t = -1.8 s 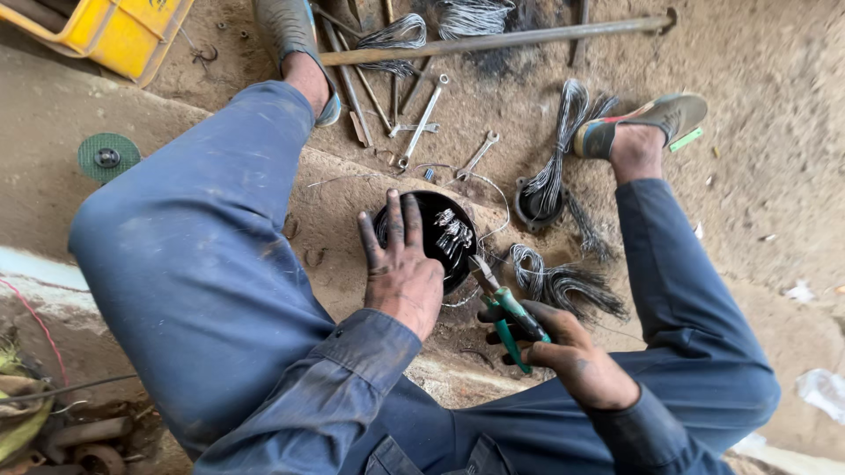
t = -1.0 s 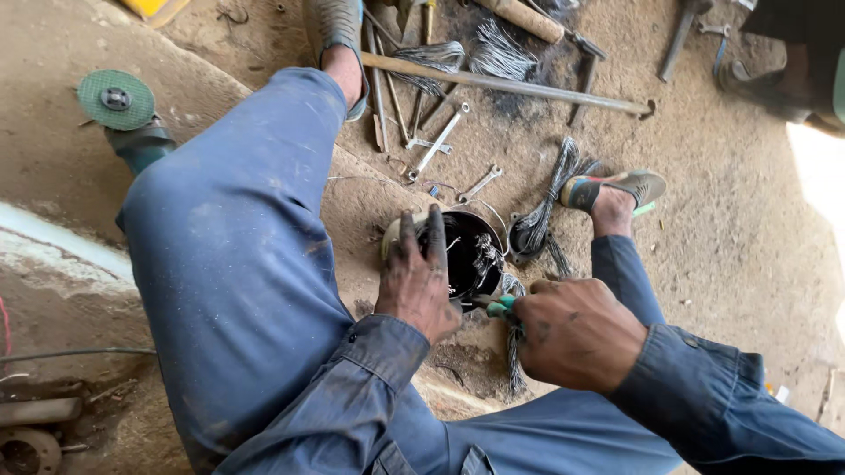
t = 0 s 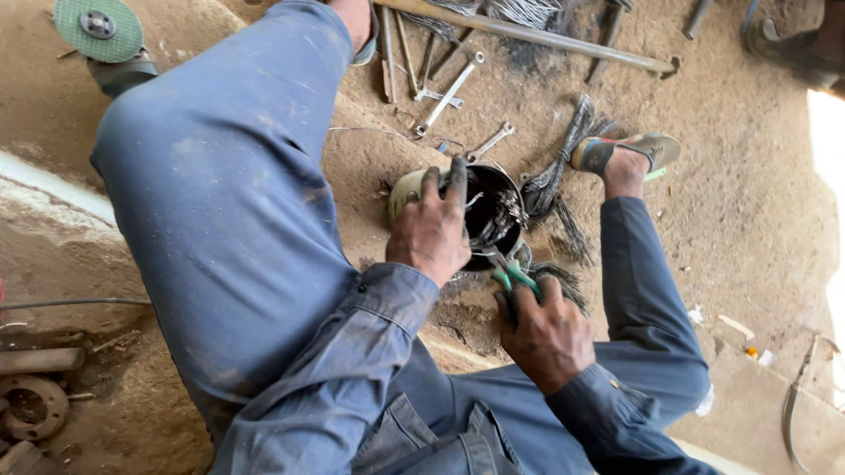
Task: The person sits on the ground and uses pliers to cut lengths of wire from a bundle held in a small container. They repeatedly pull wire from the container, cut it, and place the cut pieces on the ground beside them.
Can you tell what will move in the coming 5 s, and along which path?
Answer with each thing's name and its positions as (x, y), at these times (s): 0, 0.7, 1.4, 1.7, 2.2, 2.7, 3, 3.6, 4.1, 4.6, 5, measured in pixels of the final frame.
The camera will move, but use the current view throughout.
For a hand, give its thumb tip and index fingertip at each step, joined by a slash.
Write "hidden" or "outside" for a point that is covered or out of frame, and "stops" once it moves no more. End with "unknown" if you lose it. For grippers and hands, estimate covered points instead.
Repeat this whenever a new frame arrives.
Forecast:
green-handled cutting pliers: (510, 273) (532, 292) (537, 295) (531, 308) (506, 312) (498, 279) (494, 281) (475, 275) (490, 304) (479, 266) (473, 262)
left hand: (460, 229)/(458, 152) (452, 251)/(435, 155) (431, 228)/(434, 154) (436, 230)/(443, 152) (447, 250)/(439, 216) (447, 254)/(449, 232) (454, 247)/(448, 229) (448, 247)/(443, 232) (445, 249)/(438, 209) (440, 253)/(436, 245) (443, 255)/(452, 232)
right hand: (497, 299)/(519, 297) (532, 325)/(544, 310) (535, 329)/(547, 313) (533, 344)/(542, 326) (506, 345)/(494, 341) (502, 295)/(492, 313) (499, 302)/(498, 318) (463, 308)/(491, 330) (492, 342)/(483, 317) (482, 315)/(482, 306) (483, 307)/(479, 301)

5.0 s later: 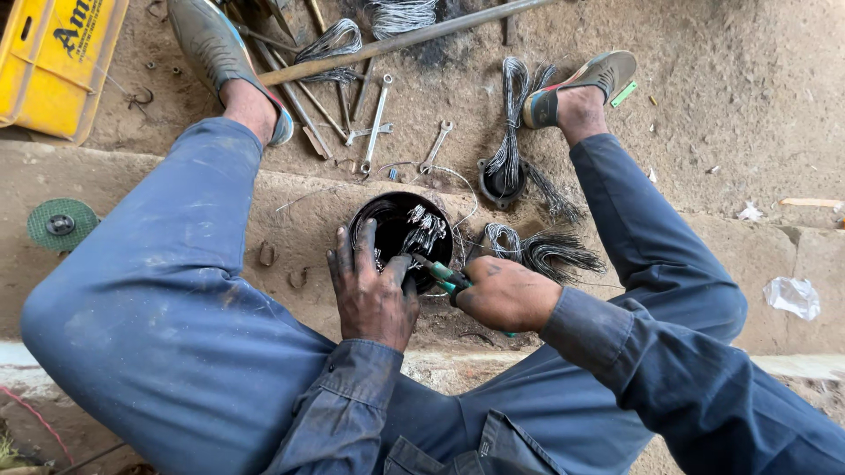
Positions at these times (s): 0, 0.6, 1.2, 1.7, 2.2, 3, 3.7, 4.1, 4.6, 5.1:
green-handled cutting pliers: (444, 276) (448, 301) (446, 306) (442, 289) (468, 302) (474, 302) (469, 319) (435, 290) (443, 279) (464, 275)
left hand: (409, 285)/(408, 261) (421, 286)/(405, 283) (397, 292)/(395, 287) (400, 301)/(402, 281) (413, 300)/(403, 282) (409, 204)/(383, 150) (367, 258)/(332, 221) (431, 341)/(379, 277) (437, 326)/(392, 261) (436, 312)/(398, 264)
right hand: (469, 316)/(466, 309) (467, 336)/(472, 295) (470, 341)/(477, 331) (462, 315)/(474, 313) (495, 343)/(478, 323) (484, 345)/(489, 306) (487, 363)/(457, 332) (462, 321)/(451, 317) (469, 306)/(459, 309) (482, 306)/(479, 271)

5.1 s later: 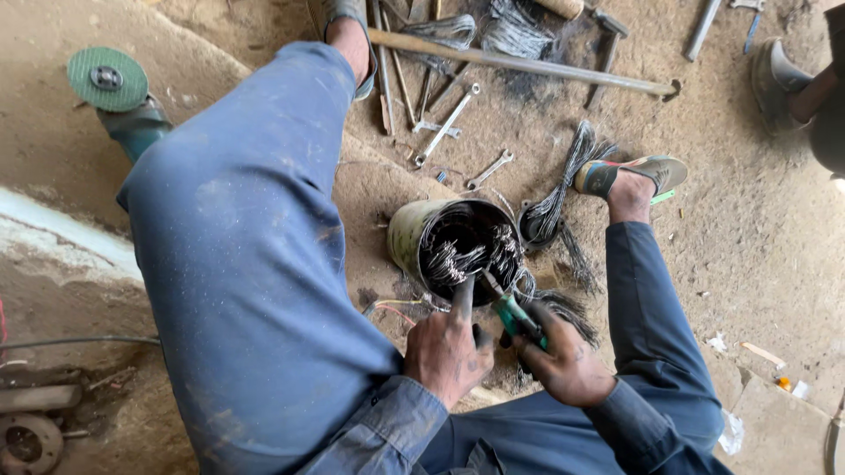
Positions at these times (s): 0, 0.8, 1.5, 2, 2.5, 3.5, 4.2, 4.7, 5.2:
green-handled cutting pliers: (508, 307) (506, 318) (507, 313) (499, 315) (497, 312) (507, 314) (511, 354) (492, 361) (494, 337)
left hand: (485, 332)/(462, 271) (477, 328)/(458, 289) (484, 336)/(460, 282) (489, 331)/(466, 284) (479, 335)/(459, 264) (490, 327)/(462, 273) (464, 312)/(464, 308) (485, 263)/(476, 267) (469, 361)/(447, 273)
right hand: (520, 343)/(521, 309) (503, 347)/(513, 319) (515, 341)/(518, 340) (508, 348)/(507, 325) (505, 348)/(510, 351) (501, 346)/(520, 365) (488, 366)/(494, 384) (477, 377)/(482, 377) (510, 388)/(499, 374)

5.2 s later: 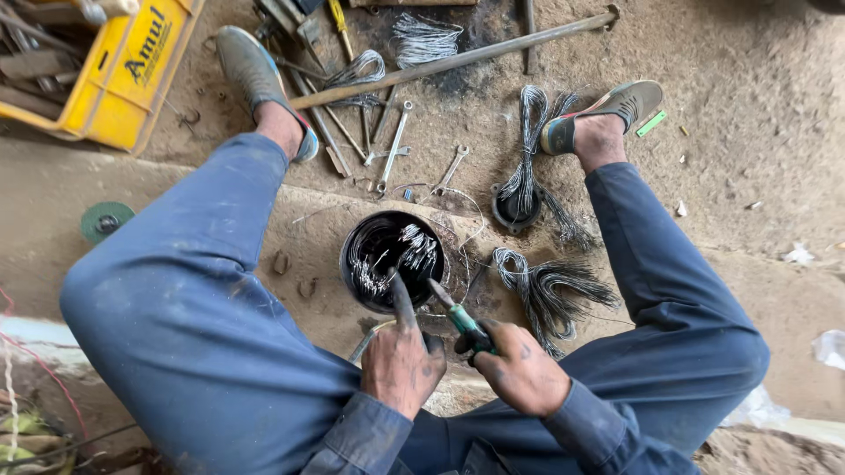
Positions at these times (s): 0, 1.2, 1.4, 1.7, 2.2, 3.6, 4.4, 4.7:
green-handled cutting pliers: (459, 318) (450, 295) (453, 308) (445, 298) (448, 298) (440, 295) (446, 292) (442, 299)
left hand: (434, 347)/(386, 274) (438, 326)/(400, 281) (441, 320)/(408, 290) (429, 329)/(398, 273) (438, 324)/(395, 279) stops
right hand: (485, 361)/(477, 351) (464, 317)/(462, 285) (468, 342)/(469, 326) (456, 330)/(475, 327) (464, 339)/(469, 331) (453, 337)/(460, 328) (456, 326)/(468, 328) (444, 331)/(471, 325)

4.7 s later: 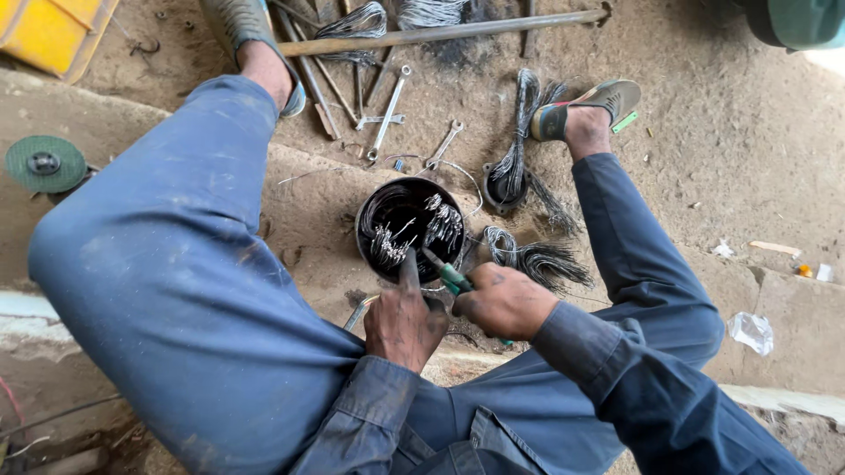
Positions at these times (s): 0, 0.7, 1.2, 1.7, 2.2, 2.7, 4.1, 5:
green-handled cutting pliers: (450, 276) (471, 277) (490, 288) (478, 279) (465, 264) (470, 265) (473, 326) (467, 311)
left hand: (442, 304)/(401, 247) (436, 308)/(420, 262) (462, 272)/(446, 256) (462, 309)/(409, 252) (459, 299)/(416, 250) (462, 300)/(423, 250) (417, 275)/(408, 271) (372, 248)/(343, 206)
right hand: (454, 308)/(476, 303) (491, 318)/(487, 309) (511, 322)/(513, 313) (499, 311)/(510, 318) (478, 290)/(488, 289) (457, 279)/(494, 258) (455, 339)/(475, 355) (453, 323)/(467, 340)

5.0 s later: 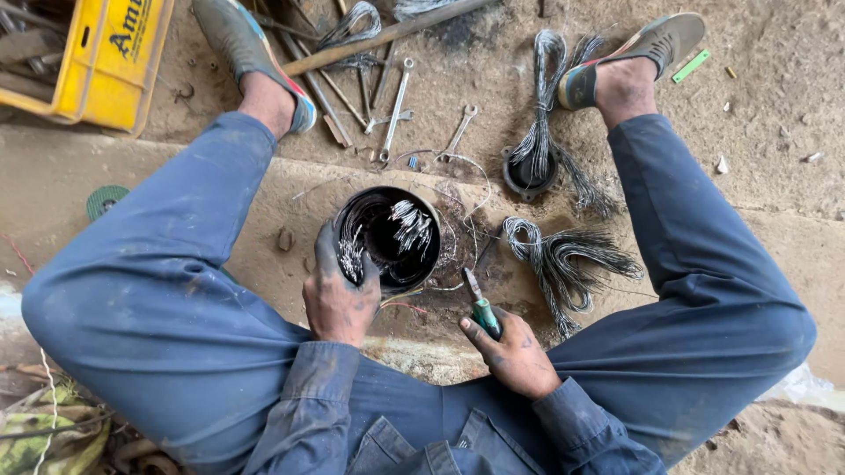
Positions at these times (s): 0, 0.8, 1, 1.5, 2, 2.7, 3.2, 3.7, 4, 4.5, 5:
green-handled cutting pliers: (482, 310) (483, 311) (486, 311) (484, 308) (485, 307) (479, 312) (479, 281) (453, 248) (469, 241) (457, 236) (467, 256)
left hand: (366, 257)/(330, 222) (406, 232)/(437, 212) (398, 230)/(429, 209) (420, 250)/(455, 204) (412, 296)/(419, 266) (391, 289)/(381, 256) (393, 282)/(395, 263) (398, 283)/(388, 280) (406, 281)/(391, 277) (404, 267)/(361, 192) (392, 275)/(363, 240)
right hand: (463, 324)/(486, 340) (462, 325)/(481, 340) (465, 321)/(481, 339) (463, 319)/(482, 339) (464, 323)/(484, 341) (459, 327)/(482, 331) (444, 296)/(467, 300) (419, 263)/(446, 260) (442, 252)/(452, 252) (421, 262)/(448, 246) (446, 271)/(465, 258)

